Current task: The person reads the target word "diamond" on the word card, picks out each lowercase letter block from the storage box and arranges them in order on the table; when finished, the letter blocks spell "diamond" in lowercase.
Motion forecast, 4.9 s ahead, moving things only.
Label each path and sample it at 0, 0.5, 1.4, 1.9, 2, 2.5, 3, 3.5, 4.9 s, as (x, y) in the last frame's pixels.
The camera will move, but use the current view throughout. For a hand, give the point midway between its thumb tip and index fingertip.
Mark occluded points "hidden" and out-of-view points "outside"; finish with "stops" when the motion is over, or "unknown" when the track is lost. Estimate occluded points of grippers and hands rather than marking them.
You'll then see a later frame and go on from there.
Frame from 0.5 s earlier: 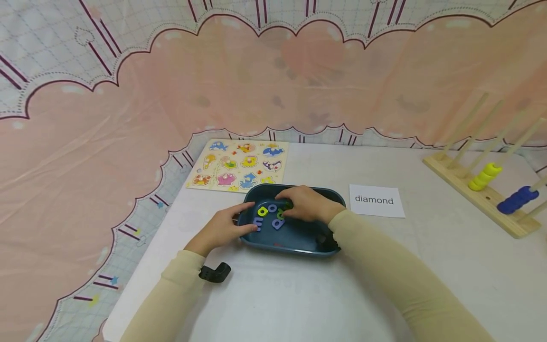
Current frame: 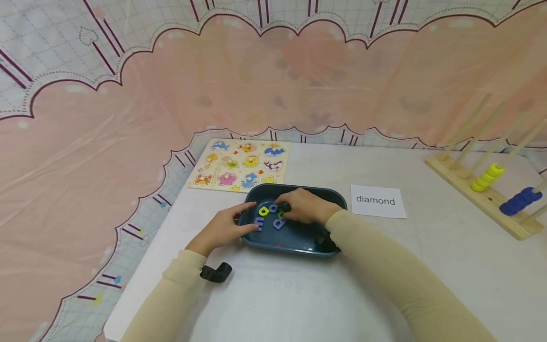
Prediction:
green letter d block: (281, 215) (281, 215) (280, 210) (297, 201) (302, 201) (333, 197) (359, 203) (362, 215) (359, 219)
right hand: (273, 211) (273, 213) (273, 208) (292, 199) (297, 199) (330, 196) (356, 204) (358, 213) (354, 218)

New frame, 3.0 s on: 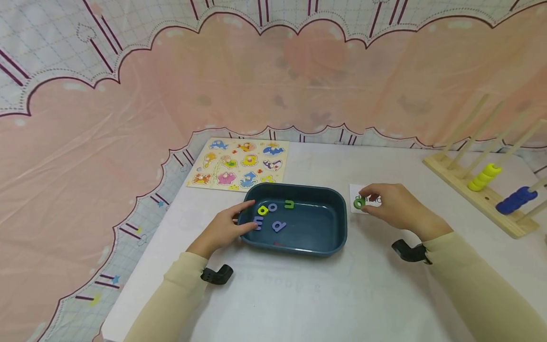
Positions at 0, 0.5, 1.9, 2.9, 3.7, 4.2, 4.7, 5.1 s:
green letter d block: (359, 202) (362, 214) (358, 218) (357, 218) hidden hidden hidden (358, 217)
right hand: (355, 204) (357, 212) (353, 217) (355, 213) (333, 202) (315, 204) (292, 213) (294, 222)

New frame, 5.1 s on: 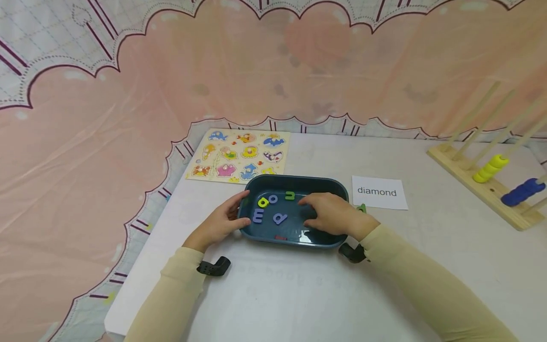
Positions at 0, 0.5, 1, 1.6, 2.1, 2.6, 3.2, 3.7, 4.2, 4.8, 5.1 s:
red letter i block: (279, 237) (279, 237) (279, 237) (279, 237) (278, 234) (276, 226) (275, 222) (273, 223) stops
right hand: (295, 215) (293, 221) (282, 228) (272, 231) (271, 228) (269, 220) (270, 217) (270, 216) (264, 226) stops

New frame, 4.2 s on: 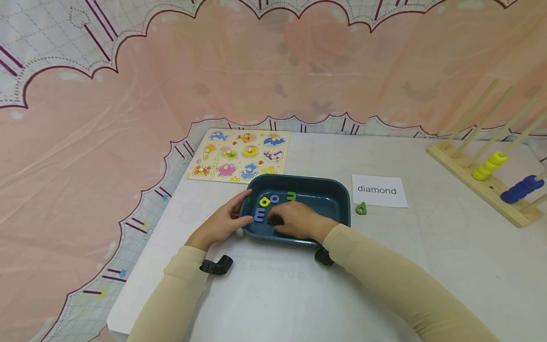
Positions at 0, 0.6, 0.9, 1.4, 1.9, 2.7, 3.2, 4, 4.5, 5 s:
red letter i block: (272, 223) (272, 223) (271, 221) (273, 214) (284, 207) (317, 192) (355, 187) (372, 200) (372, 208) (373, 210)
right hand: (265, 225) (266, 225) (265, 221) (270, 212) (280, 205) (313, 192) (354, 186) (370, 198) (369, 203) (367, 203)

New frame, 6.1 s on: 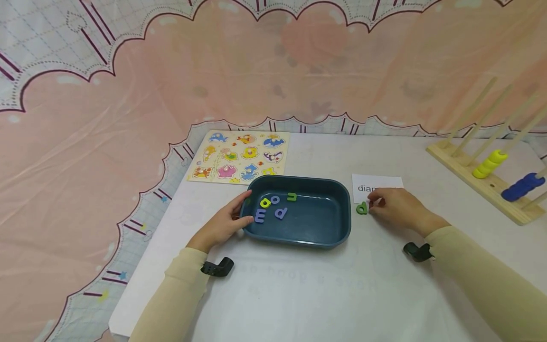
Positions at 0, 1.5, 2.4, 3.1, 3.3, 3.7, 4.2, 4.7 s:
right hand: (362, 206) (361, 197) (305, 191) (288, 186) (281, 186) (268, 192) (264, 199) (259, 202)

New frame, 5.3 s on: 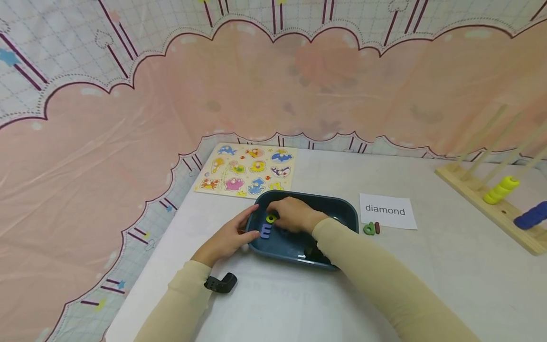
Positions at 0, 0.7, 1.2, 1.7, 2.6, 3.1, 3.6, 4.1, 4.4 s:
yellow letter a block: (271, 219) (269, 220) (274, 214) (295, 207) (367, 204) (390, 212) (399, 219) (395, 225) (392, 227)
right hand: (264, 218) (264, 218) (268, 214) (291, 208) (363, 207) (386, 214) (393, 219) (390, 225) (386, 227)

